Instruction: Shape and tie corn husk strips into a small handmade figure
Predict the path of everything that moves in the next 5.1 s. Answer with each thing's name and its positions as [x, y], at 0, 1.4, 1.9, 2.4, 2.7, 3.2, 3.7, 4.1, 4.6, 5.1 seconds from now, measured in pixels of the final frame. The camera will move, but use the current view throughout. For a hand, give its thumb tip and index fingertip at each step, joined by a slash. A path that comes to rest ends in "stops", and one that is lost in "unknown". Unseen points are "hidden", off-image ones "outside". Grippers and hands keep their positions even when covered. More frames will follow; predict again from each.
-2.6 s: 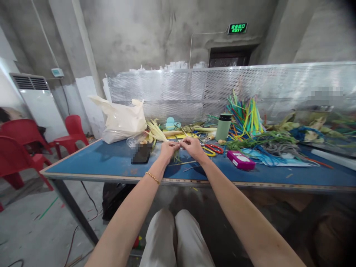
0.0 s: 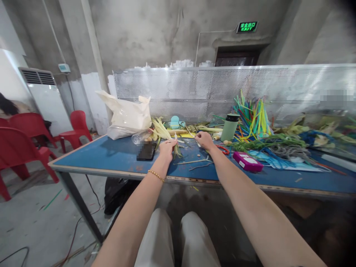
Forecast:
pale corn husk strip: [176, 138] hidden [183, 141] [178, 139] [176, 140] [173, 142] [181, 146] [182, 142] stops
right hand: [197, 138]/[195, 139] [188, 141]/[187, 142] [187, 142]/[186, 144] [192, 141]/[189, 143] [189, 144]/[190, 148] [185, 145]/[181, 145] [188, 140]/[191, 145] [184, 144]/[185, 146] [184, 145]/[185, 146] [185, 143]/[187, 142]

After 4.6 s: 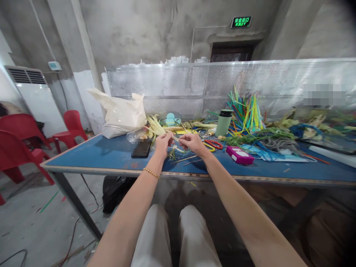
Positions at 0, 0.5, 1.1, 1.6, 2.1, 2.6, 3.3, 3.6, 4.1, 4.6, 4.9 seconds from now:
left hand: [173, 130]/[174, 136] [179, 137]/[176, 140] [180, 137]/[177, 140] [180, 138]/[177, 141] [181, 140]/[178, 143] [181, 140]/[178, 144] [182, 141]/[179, 143] [180, 140]/[175, 142] stops

